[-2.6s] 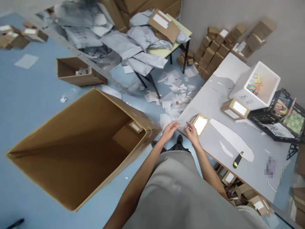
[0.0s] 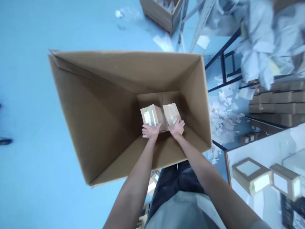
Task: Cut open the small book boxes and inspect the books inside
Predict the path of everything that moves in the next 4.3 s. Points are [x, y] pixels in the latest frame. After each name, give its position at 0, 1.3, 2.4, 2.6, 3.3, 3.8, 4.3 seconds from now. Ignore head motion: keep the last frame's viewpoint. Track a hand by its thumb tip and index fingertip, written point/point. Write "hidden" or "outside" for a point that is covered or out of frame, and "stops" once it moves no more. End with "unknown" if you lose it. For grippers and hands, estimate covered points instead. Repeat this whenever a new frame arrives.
wide taped cardboard book box with white labels: [152, 117] [240, 145] [243, 153] [246, 152] [247, 143] stops
small taped cardboard book box with plain top: [172, 114] [253, 201] [262, 199] [266, 198] [269, 184] stops
small cardboard book box with two white labels: [286, 181] [286, 181] [286, 181] [286, 181] [286, 181] [282, 176] [275, 199]
left hand: [161, 124]/[149, 124] [257, 175]/[259, 162] [253, 174]/[257, 163] [257, 173]/[261, 162] [261, 168]/[259, 155] [261, 167]/[257, 153] [261, 167]/[259, 155]
right hand: [169, 127]/[179, 117] [256, 218]/[256, 219] [253, 200]/[259, 208] [257, 197]/[264, 206] [270, 188]/[273, 186] [273, 179]/[284, 178] [265, 193]/[269, 200]

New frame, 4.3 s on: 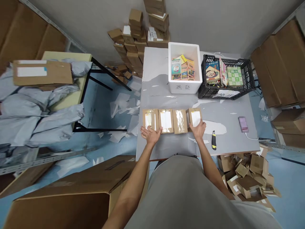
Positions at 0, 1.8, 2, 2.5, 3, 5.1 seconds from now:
wide taped cardboard book box with white labels: [150, 120] [155, 103] [155, 103] [150, 106] [159, 132] [160, 148]
small taped cardboard book box with plain top: [180, 121] [183, 104] stops
small cardboard book box with large white label: [166, 121] [170, 103] stops
small cardboard book box with two white labels: [195, 118] [195, 102] stops
left hand: [161, 128]/[150, 126] [167, 111]/[151, 105] [166, 112]/[150, 105] [155, 115]/[142, 112] [161, 145]/[150, 135] [150, 159]/[148, 150]
right hand: [190, 124]/[201, 119] [197, 111]/[204, 111] [197, 117]/[203, 116] [194, 134]/[198, 132] [193, 138]/[196, 133] [170, 149]/[176, 147]

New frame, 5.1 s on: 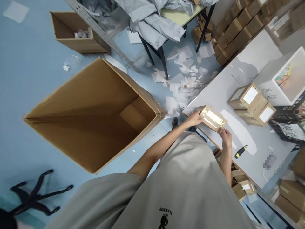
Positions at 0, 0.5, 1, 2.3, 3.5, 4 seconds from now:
wide taped cardboard book box with white labels: [213, 119] [224, 128] [220, 133] [220, 130] stops
left hand: [202, 120]/[203, 112] [216, 129]/[217, 121] [214, 127]/[211, 122] [170, 124]/[166, 118] [174, 114]/[172, 112] [202, 130]/[202, 123]
right hand: [221, 127]/[220, 130] [235, 137]/[233, 139] [234, 136]/[230, 135] [174, 124]/[174, 121] [189, 126]/[188, 122] [228, 141]/[225, 139]

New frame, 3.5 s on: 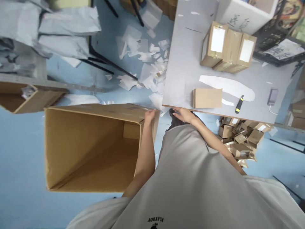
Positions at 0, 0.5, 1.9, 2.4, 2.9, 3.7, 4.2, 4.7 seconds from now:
wide taped cardboard book box with white labels: [207, 98] [207, 98] [206, 94] [214, 93] [211, 90] [220, 88] [227, 88] [214, 94]
left hand: [156, 109]/[154, 108] [191, 108]/[188, 100] [193, 103]/[192, 96] [199, 95]/[197, 94] [196, 98]/[194, 96] [207, 93]/[206, 90] [216, 92]/[213, 90] [207, 97]/[205, 92]
right hand: [173, 113]/[171, 110] [220, 103]/[219, 102] [218, 106]/[216, 100] [227, 99]/[222, 96] [223, 99]/[220, 98] [231, 94]/[226, 93] [235, 92]/[229, 90] [219, 98]/[220, 99]

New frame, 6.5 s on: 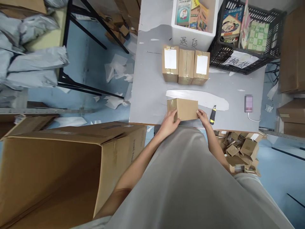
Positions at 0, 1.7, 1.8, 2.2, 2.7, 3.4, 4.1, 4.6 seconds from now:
wide taped cardboard book box with white labels: [183, 109] [162, 107] [165, 106] [174, 107] [177, 107] [177, 109] stops
right hand: [196, 109]/[194, 109] [160, 127]/[160, 112] [168, 123]/[170, 109] [186, 107]/[188, 107] [193, 107]/[192, 107] [190, 111]/[191, 109] [188, 119]/[192, 116] [195, 103]/[192, 109]

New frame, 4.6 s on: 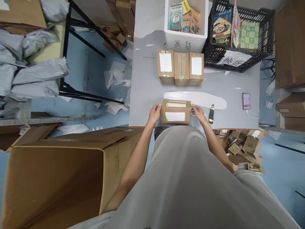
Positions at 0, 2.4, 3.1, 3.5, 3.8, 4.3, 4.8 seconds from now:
small taped cardboard book box with plain top: [182, 68] [169, 61] stops
small cardboard book box with large white label: [166, 66] [152, 59] [155, 63] stops
small cardboard book box with two white labels: [196, 69] [185, 61] stops
black and yellow utility knife: [211, 114] [211, 114] [210, 112] [196, 109] [196, 101] [175, 112] [174, 111]
left hand: [161, 103]/[163, 105] [155, 79]/[147, 74] [164, 108]/[163, 106] [167, 112]/[165, 108] [169, 113]/[166, 109] [169, 115]/[168, 109] [169, 116]/[169, 109]
right hand: [192, 103]/[190, 109] [187, 81]/[191, 79] [208, 111]/[209, 111] [194, 103]/[193, 105] [194, 100]/[195, 103] [172, 113]/[176, 112] [171, 113]/[175, 111]

